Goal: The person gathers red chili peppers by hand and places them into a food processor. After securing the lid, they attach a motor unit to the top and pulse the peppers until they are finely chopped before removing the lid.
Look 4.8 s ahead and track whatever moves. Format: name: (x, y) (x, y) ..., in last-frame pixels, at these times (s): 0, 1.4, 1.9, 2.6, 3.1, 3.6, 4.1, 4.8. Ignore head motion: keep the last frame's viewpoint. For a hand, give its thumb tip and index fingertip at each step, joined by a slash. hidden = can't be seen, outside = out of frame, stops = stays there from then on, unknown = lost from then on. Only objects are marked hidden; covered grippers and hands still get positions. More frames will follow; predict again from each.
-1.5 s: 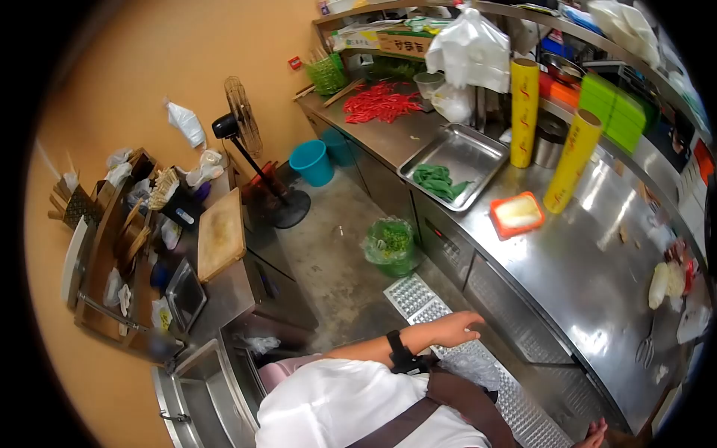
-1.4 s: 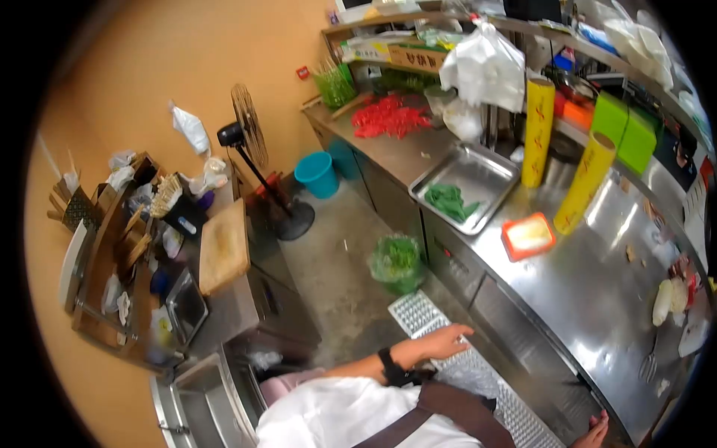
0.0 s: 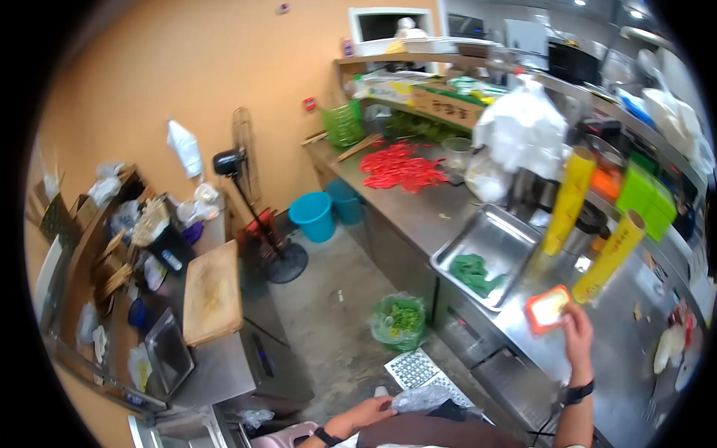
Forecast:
stainless steel tray: (487, 255) (487, 255) (487, 255) (487, 255) (487, 255) (495, 255) (459, 290) (183, 399)
green cloth: (475, 274) (475, 274) (475, 274) (475, 274) (475, 274) (480, 271) (431, 313) (186, 376)
left hand: (396, 414)/(393, 402) (258, 312)/(251, 312) (230, 282)/(226, 281) (262, 249)/(261, 246) (319, 238)/(322, 233) (345, 235)/(351, 231) (382, 240)/(391, 241) (361, 353)/(372, 363)
right hand: (565, 320)/(567, 307) (320, 214)/(328, 210) (269, 196)/(284, 196) (343, 229)/(344, 232) (461, 253)/(481, 245) (472, 272)/(468, 276) (410, 326)/(408, 330) (180, 358)/(185, 359)

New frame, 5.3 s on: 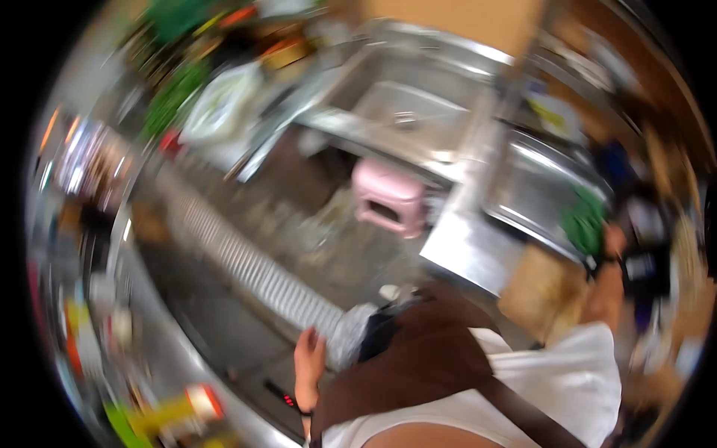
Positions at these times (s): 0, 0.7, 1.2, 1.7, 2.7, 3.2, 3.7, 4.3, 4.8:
orange tray of wrapped food: (204, 401) (204, 401) (204, 401) (201, 400) (158, 336) stops
long yellow cling film roll: outside outside outside outside outside outside (151, 433) (126, 398) (133, 398)
shorter yellow cling film roll: (160, 416) (160, 416) (160, 416) (160, 416) (160, 416) (156, 423) (127, 381) (123, 370) (124, 373)
left hand: (323, 339)/(313, 328) (343, 441)/(333, 445) outside outside outside outside (161, 406)/(160, 418) (148, 387)/(147, 407) (201, 441)/outside
right hand: (605, 217)/(605, 222) (315, 159)/(313, 143) (248, 382)/(236, 374) (221, 417)/(207, 420) (169, 409)/(150, 395) (166, 419)/(146, 407) (142, 388)/(128, 377) (134, 373)/(119, 359) (129, 363)/(118, 351)

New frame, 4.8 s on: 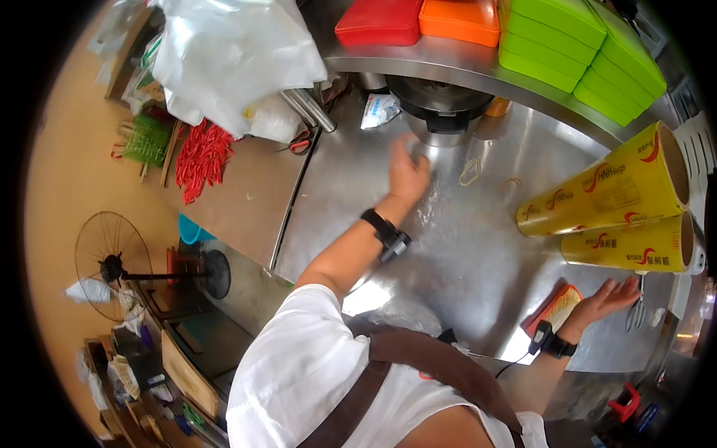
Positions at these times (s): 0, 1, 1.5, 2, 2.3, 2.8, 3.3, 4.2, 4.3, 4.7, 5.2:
white and blue packet: (380, 110) (391, 189) (380, 206) (383, 201) (403, 196) (476, 184) (527, 191) (524, 199) stops
rubber bands: (470, 171) (470, 171) (497, 152) (497, 134) (508, 162) (503, 237) (469, 298) hidden hidden hidden hidden
left hand: (427, 160)/(414, 133) (366, 187)/(372, 194) (356, 210)/(362, 206) (360, 207)/(365, 204) (381, 197)/(387, 197) (458, 181)/(463, 184) (513, 202)/(512, 188) (293, 367)/(293, 359) (286, 367)/(286, 361) (255, 315)/(255, 306) (306, 260)/(308, 246)
right hand: (612, 276)/(640, 284) (489, 178)/(505, 179) (480, 162)/(487, 157) (507, 131)/(501, 120) (517, 164)/(510, 145) (520, 242)/(517, 227) (480, 293)/(481, 286) (269, 301)/(266, 291) (272, 300)/(269, 283) (301, 204)/(310, 190) (354, 105)/(351, 90)

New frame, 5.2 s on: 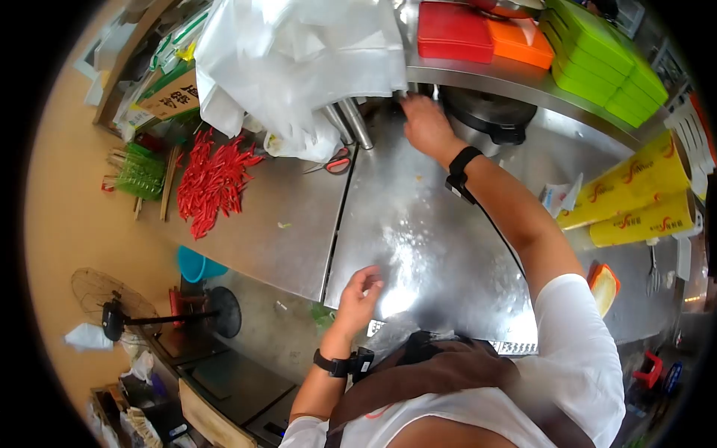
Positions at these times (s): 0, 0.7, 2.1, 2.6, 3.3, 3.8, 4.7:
steel food processor bowl: (491, 118) (498, 121) (407, 230) (392, 241) (383, 252) (380, 254) (374, 256)
clear round processor lid: (491, 108) hidden (409, 226) (389, 240) (391, 210) (511, 230) (466, 238)
left hand: (379, 285)/(375, 270) (348, 296)/(344, 284) (331, 266)/(352, 266) (325, 274)/(324, 280) (303, 278)/(315, 267) (299, 271)/(309, 267) (293, 281)/(299, 281)
right hand: (412, 118)/(406, 103) (403, 86)/(405, 76) (399, 291)/(393, 276) (385, 310)/(378, 270) (391, 300)/(406, 249) (482, 253)/(498, 237) (446, 269)/(463, 244)

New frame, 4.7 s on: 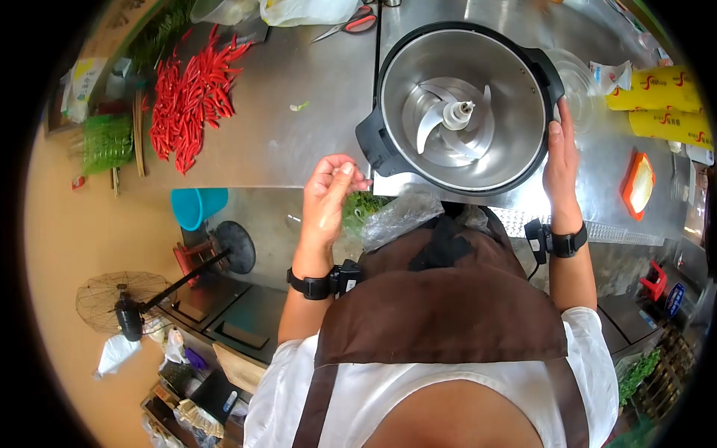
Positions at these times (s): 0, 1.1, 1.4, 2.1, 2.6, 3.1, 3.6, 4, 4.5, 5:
steel food processor bowl: (462, 110) (426, 92) stops
left hand: (346, 163)/(353, 162) (230, 190)/(192, 192) (205, 155)/(167, 158) (193, 142)/(166, 136) (184, 140)/(174, 134) (175, 145)/(159, 140) (158, 119)/(148, 127) (152, 108)/(155, 107) (163, 120)/(159, 111) (187, 146)/(167, 122)
right hand: (553, 124)/(558, 100) (587, 72)/(591, 45) (205, 100)/(210, 24) (174, 129)/(165, 117) (169, 95)/(173, 92) (180, 84)/(186, 66) (158, 99)/(163, 75) (161, 101)/(170, 90) (179, 76)/(182, 73) (179, 125)/(174, 101)

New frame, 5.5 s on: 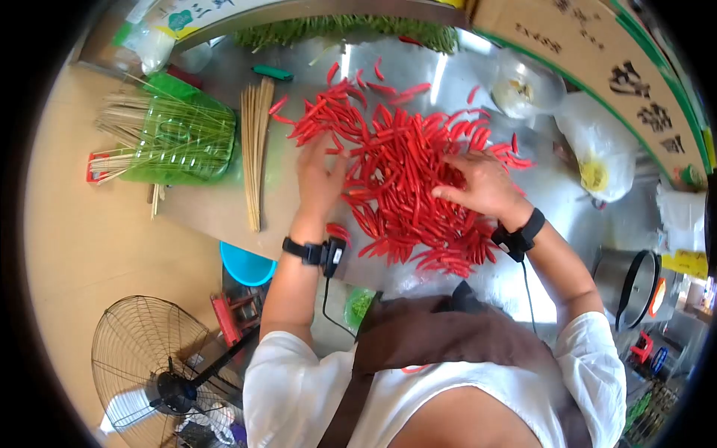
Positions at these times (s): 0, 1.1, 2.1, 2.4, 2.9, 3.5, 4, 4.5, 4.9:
pile of red chili peppers: (412, 179) (406, 164) (432, 194) (432, 204) (435, 202) (432, 183) (430, 190) (430, 177) (422, 172)
left hand: (354, 162)/(336, 135) (350, 127)/(326, 107) (415, 172)/(405, 143) (414, 184)/(417, 163) (399, 264)/(369, 208) (418, 195)/(416, 162) (402, 272)/(391, 226) (412, 243)/(418, 211) (400, 190)/(395, 161)
right hand: (443, 188)/(449, 150) (386, 54)/(386, 43) (416, 148)/(417, 133) (459, 165)/(459, 148) (483, 229)/(509, 185) (444, 178)/(443, 157) (482, 250)/(490, 214) (446, 247)/(446, 209) (437, 183)/(445, 147)

